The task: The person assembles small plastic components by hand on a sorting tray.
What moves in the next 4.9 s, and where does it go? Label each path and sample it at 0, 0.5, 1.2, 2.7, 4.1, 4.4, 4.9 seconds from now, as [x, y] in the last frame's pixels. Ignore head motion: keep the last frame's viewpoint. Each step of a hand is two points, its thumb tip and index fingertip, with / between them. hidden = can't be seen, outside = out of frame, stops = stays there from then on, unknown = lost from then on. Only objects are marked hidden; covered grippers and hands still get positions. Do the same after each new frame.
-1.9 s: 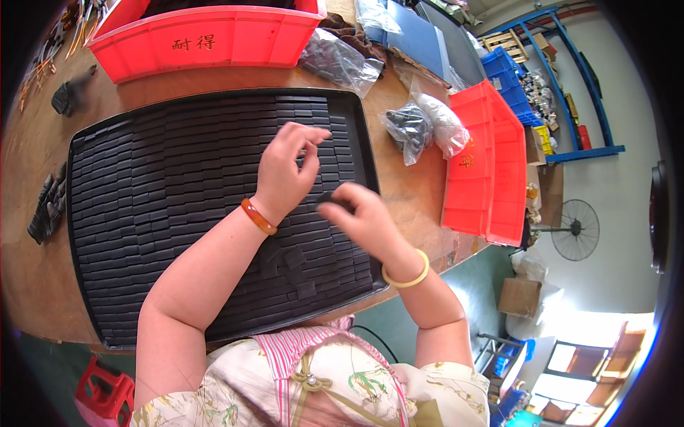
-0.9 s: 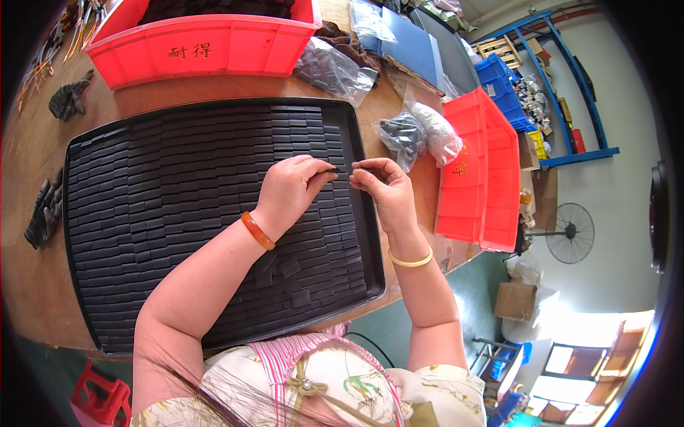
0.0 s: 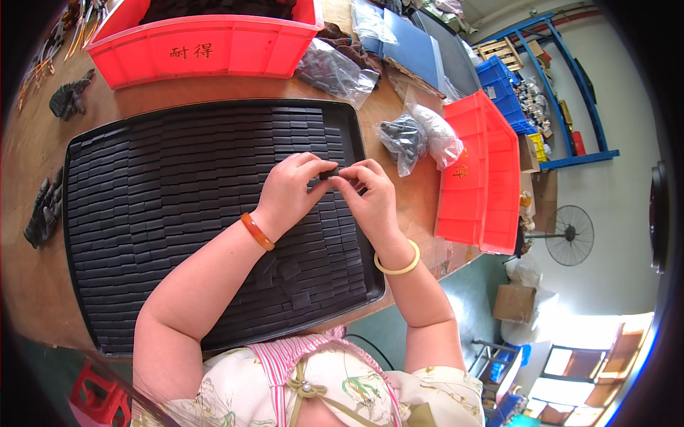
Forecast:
clear plastic bag of gray parts: [403, 141] [403, 141] [403, 141] [411, 202] [446, 275] stops
flat black sleeve: [328, 173] [340, 118] hidden hidden hidden hidden hidden
left hand: [329, 182]/[332, 164] [316, 160]/[317, 140] [303, 151]/[309, 135] [305, 160]/[307, 149] [421, 248]/[438, 236] [431, 246]/[429, 242] [439, 235]/[432, 237]
right hand: [336, 179]/[340, 174] [348, 119]/[351, 122] [299, 248]/[299, 235] [433, 191]/[438, 201] [429, 261]/[440, 241] [426, 265]/[430, 260] [447, 255]/[452, 252]

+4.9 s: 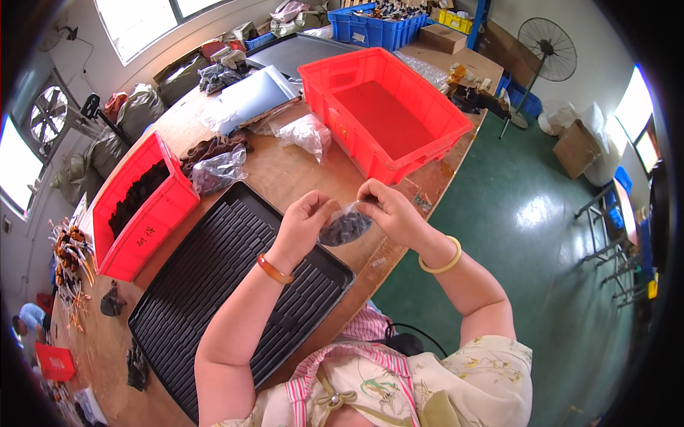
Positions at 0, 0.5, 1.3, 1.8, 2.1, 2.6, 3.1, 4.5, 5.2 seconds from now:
clear plastic bag of gray parts: [344, 227] [353, 234] [367, 244] [355, 226] [349, 223] [348, 227] [337, 224] [332, 217] [337, 221]
left hand: [334, 203]/[336, 207] [347, 233]/[356, 210] [363, 232]/[368, 220] [358, 207]/[359, 204] [343, 202]/[345, 199] [349, 208]/[343, 208] [334, 207]/[329, 209] [348, 228]/[336, 229] [356, 205]/[350, 216]
right hand: [359, 208]/[362, 200] [378, 234]/[374, 227] [404, 238]/[399, 233] [385, 221]/[383, 207] [363, 198]/[368, 184] [356, 195]/[362, 202] [361, 185]/[362, 193] [362, 200]/[372, 211] [359, 202]/[358, 214]

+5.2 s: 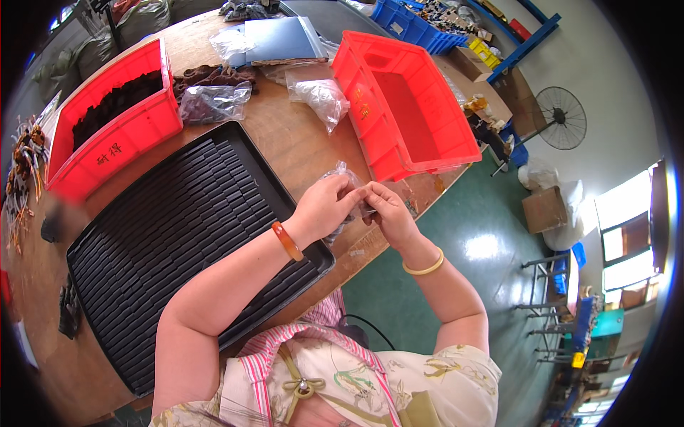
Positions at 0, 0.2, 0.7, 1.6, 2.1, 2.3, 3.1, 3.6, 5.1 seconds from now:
clear plastic bag of gray parts: [348, 203] [349, 206] [341, 193] [346, 216] [348, 217] [347, 211] [345, 207] [342, 207] [343, 216]
left hand: [363, 191]/[349, 199] [359, 196]/[347, 200] [342, 210]/[350, 201] [345, 201]/[346, 192] [346, 202]/[348, 194] [344, 207]/[346, 202] [338, 215]/[337, 211] [326, 215]/[334, 204] [341, 187]/[335, 186]
right hand: [366, 189]/[361, 200] [368, 189]/[362, 200] [371, 192]/[371, 207] [365, 191]/[368, 207] [369, 192]/[369, 208] [373, 190]/[371, 207] [354, 192]/[363, 196] [368, 185]/[374, 181] [340, 213]/[340, 195]

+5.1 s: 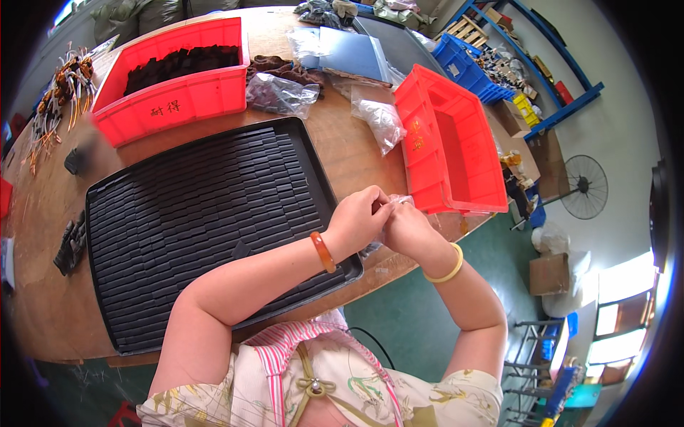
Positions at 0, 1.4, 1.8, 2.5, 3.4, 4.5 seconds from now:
clear plastic bag of gray parts: [381, 233] [370, 181] [371, 187] [380, 173] [379, 171] [375, 168]
handful of gray cylindrical inserts: hidden hidden hidden hidden [413, 162] [378, 220]
left hand: [389, 205]/[383, 204] [237, 245]/[238, 239] [235, 243]/[236, 238] [234, 240]/[235, 235] [231, 239]/[232, 235] [232, 244]/[227, 237]
right hand: [376, 230]/[380, 213] [381, 172]/[381, 161] [383, 177]/[386, 168] [390, 158]/[395, 154] [400, 146]/[397, 140] [386, 204]/[377, 200]

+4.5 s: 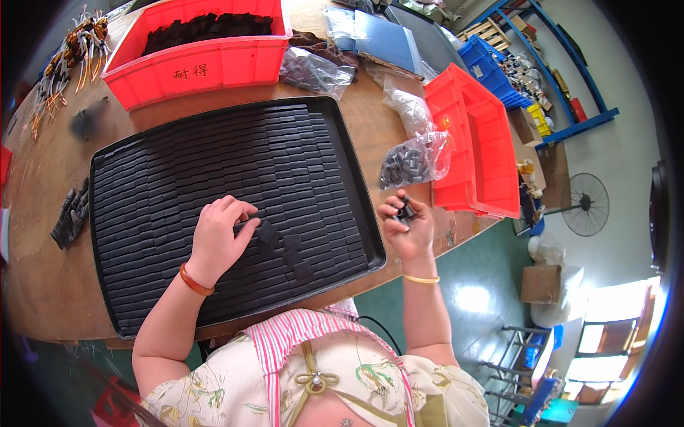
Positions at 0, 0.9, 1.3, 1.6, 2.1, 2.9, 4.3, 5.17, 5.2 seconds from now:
handful of gray cylindrical inserts: [405, 211] [342, 249] [331, 239] [331, 237] [331, 232] hidden [313, 228] [324, 229] [324, 230]
flat black sleeve: [263, 221] [303, 226] [306, 230] [296, 228] [298, 232] [327, 118] hidden hidden hidden
left hand: [255, 223]/[251, 215] [299, 232]/[303, 221] [301, 239]/[308, 222] [291, 238]/[296, 220] [298, 243]/[300, 227] [286, 229]/[286, 216] [283, 223]/[280, 212] [290, 233]/[289, 213] [290, 233]/[290, 213]
right hand: [415, 197]/[407, 191] [338, 226]/[330, 225] [312, 232]/[313, 225] [319, 224]/[317, 222] [306, 229]/[315, 219] [334, 118]/[334, 121] [293, 221]/[292, 224] [314, 205]/[301, 212] [314, 205]/[302, 214]

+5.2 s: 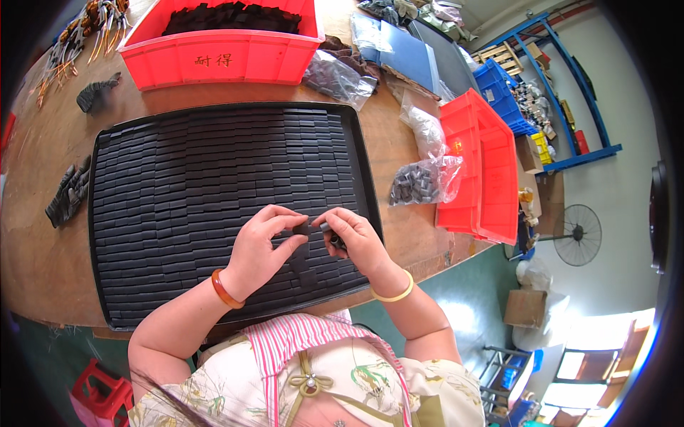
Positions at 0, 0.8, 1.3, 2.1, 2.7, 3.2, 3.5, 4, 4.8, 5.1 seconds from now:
handful of gray cylindrical inserts: [336, 240] [331, 259] [339, 248] [337, 243] [356, 196] [368, 165] [374, 149] [371, 247] [342, 297] hidden
flat black sleeve: [301, 227] [309, 238] [307, 234] [302, 233] [339, 112] [337, 118] hidden hidden hidden hidden
flat black sleeve: hidden hidden hidden hidden [300, 250] [300, 250] [300, 250] [300, 250] [299, 248] [324, 262]
left hand: [301, 241]/[303, 220] [304, 249]/[310, 229] [301, 244]/[307, 230] [301, 244]/[301, 226] [296, 235]/[299, 218] [293, 233]/[298, 219] [282, 230]/[278, 222] [277, 253]/[272, 242] [292, 257]/[294, 246] [315, 269]/[322, 255]
right hand: [329, 215]/[314, 222] [320, 235]/[307, 244] [333, 224]/[325, 230] [311, 240]/[317, 231] [344, 108]/[344, 113] [338, 110]/[344, 109] [365, 133]/[358, 126] [372, 222]/[359, 228] [334, 277]/[326, 278] [321, 272]/[316, 270]

